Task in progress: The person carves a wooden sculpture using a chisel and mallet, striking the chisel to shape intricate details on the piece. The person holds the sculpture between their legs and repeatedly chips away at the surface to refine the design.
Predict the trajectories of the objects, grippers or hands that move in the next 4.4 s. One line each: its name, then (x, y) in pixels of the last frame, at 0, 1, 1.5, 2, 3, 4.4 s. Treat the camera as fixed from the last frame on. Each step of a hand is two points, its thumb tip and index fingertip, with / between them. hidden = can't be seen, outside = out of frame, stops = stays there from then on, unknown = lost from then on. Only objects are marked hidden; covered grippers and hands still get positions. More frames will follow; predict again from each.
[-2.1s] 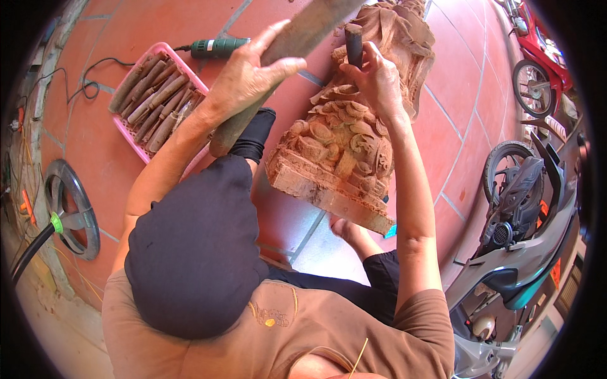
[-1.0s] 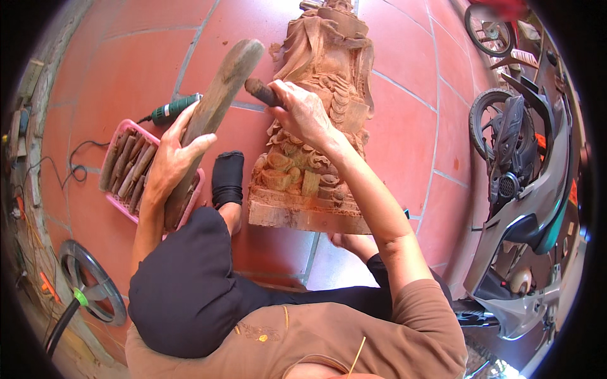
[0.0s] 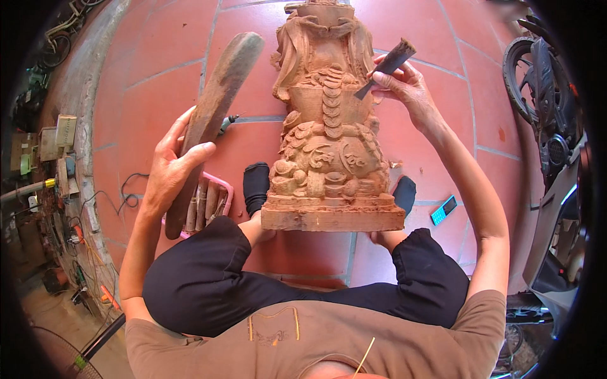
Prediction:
long flat wooden mallet: (204, 123) (247, 144) (246, 146) (218, 61) (262, 55) (283, 57)
dark-handled chisel: (384, 69) (363, 53) (341, 47) (338, 50) (354, 51) (366, 59)
left hand: (210, 146)/(200, 108) (255, 164)/(243, 126) (253, 166)/(242, 129) (239, 70)/(232, 28) (281, 69)/(276, 30) (300, 74)/(294, 29)
right hand: (376, 74)/(373, 63) (352, 61)/(352, 49) (332, 55)/(333, 43) (332, 60)/(333, 44) (344, 61)/(344, 50) (355, 71)/(352, 60)

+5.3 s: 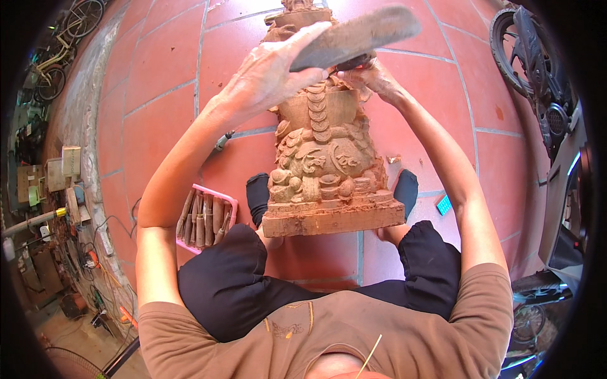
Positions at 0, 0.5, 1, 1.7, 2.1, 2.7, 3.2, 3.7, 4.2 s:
long flat wooden mallet: (309, 55) (316, 56) (268, 38) (243, 63) (259, 51) (310, 28) (301, 26) (243, 41) (233, 53)
dark-handled chisel: (351, 64) (348, 71) (365, 51) (353, 52) (346, 50) (351, 54) (359, 57) (346, 47) (317, 49)
left hand: (316, 74)/(327, 28) (318, 68)/(337, 32) (274, 58)/(275, 17) (254, 79)/(248, 44) (274, 67)/(267, 30) (320, 48)/(325, 9) (307, 40)/(309, 6) (258, 48)/(255, 19) (252, 55)/(246, 26)
right hand: (338, 74)/(335, 64) (340, 75)/(337, 67) (354, 54)/(352, 51) (343, 51)/(352, 48) (335, 52)/(342, 49) (339, 55)/(343, 54) (349, 57)/(350, 56) (333, 42)/(342, 41) (311, 55)/(321, 46)

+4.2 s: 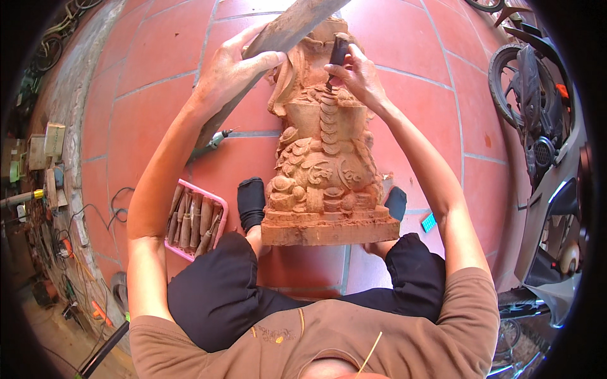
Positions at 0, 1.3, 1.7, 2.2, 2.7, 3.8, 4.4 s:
long flat wooden mallet: (261, 49) (263, 60) (267, 66) (254, 79) (252, 82) (271, 89) (281, 89)
dark-handled chisel: (336, 61) (340, 63) (331, 66) (315, 67) (317, 66) (347, 75) (351, 77)
left hand: (283, 56)/(279, 24) (279, 70)/(274, 39) (285, 80)/(279, 40) (271, 90)/(262, 55) (266, 94)/(258, 65) (291, 102)/(281, 58) (303, 105)/(293, 53)
right hand: (329, 65)/(339, 58) (334, 70)/(339, 63) (324, 75)/(330, 66) (310, 76)/(317, 59) (317, 74)/(318, 60) (343, 87)/(338, 74) (351, 88)/(343, 76)

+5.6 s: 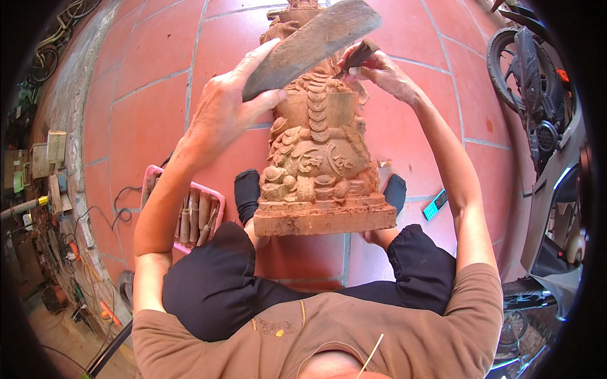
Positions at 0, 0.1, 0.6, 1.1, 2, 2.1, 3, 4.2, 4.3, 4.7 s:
long flat wooden mallet: (264, 80) (259, 78) (253, 80) (245, 85) (258, 81) (247, 78) (271, 90) (232, 81) (228, 78) (227, 80)
dark-handled chisel: (354, 60) (353, 59) (333, 63) (327, 64) (335, 65) (344, 65) (340, 72) (311, 60) stops
left hand: (282, 93)/(274, 41) (278, 92)/(268, 41) (276, 97)/(264, 45) (268, 101)/(257, 48) (270, 97)/(263, 47) (264, 93)/(254, 44) (285, 107)/(281, 48) (253, 91)/(241, 50) (252, 87)/(240, 45) (245, 91)/(236, 44)
right hand: (348, 69)/(341, 59) (347, 68)/(340, 57) (332, 70)/(322, 58) (327, 72)/(318, 59) (333, 76)/(326, 63) (339, 76)/(331, 62) (337, 79)/(331, 69) (304, 70)/(314, 56) stops

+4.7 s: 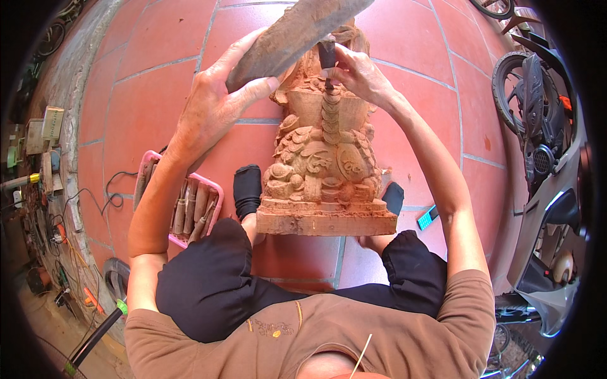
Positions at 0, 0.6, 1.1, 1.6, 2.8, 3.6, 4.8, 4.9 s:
long flat wooden mallet: (250, 69) (245, 73) (243, 74) (244, 77) (256, 85) (251, 86) (246, 97) (241, 93)
dark-handled chisel: (328, 63) (316, 62) (329, 56) (310, 59) (377, 80) (341, 67) (314, 70) (321, 69)
left hand: (269, 84)/(265, 34) (265, 81)/(254, 40) (264, 83)/(254, 46) (256, 82)/(247, 49) (268, 99)/(261, 66) (269, 97)/(260, 58) (256, 107)/(245, 64) (254, 106)/(245, 63)
right hand: (321, 72)/(329, 59) (311, 73)/(319, 54) (326, 64)/(329, 55) (306, 69)/(313, 56) (361, 87)/(360, 76) (331, 80)/(334, 60) (316, 80)/(316, 60) (322, 81)/(322, 61)

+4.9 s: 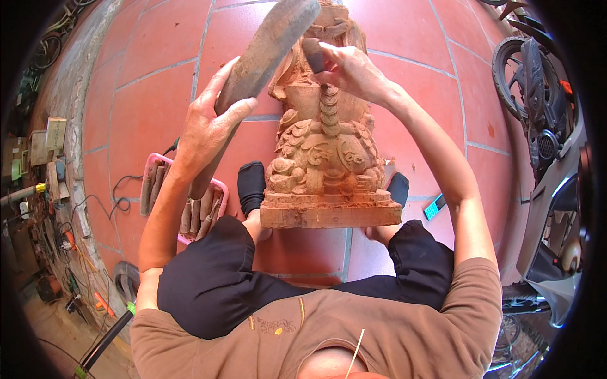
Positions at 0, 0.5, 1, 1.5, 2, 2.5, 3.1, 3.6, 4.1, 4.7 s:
long flat wooden mallet: (237, 91) (252, 95) (264, 100) (263, 96) (267, 99) (293, 102) (269, 93) (261, 97) (258, 98) (263, 103)
dark-handled chisel: (317, 63) (331, 69) (337, 72) (357, 71) (362, 75) (368, 74) (376, 74) (367, 72) (359, 76) (354, 84)
left hand: (251, 102)/(239, 61) (269, 109)/(257, 58) (278, 117)/(271, 68) (277, 113)/(270, 63) (284, 117)/(276, 65) (301, 123)/(302, 68) (276, 111)/(277, 58) (273, 114)/(268, 63) (272, 114)/(267, 64) (285, 121)/(275, 59)
right hand: (318, 75)/(316, 54) (330, 79)/(326, 62) (337, 82)/(331, 66) (355, 83)/(344, 71) (356, 86)/(347, 78) (352, 83)/(343, 68) (368, 85)/(363, 71) (355, 87)/(354, 72) (352, 91)/(347, 76) (353, 96)/(340, 85)

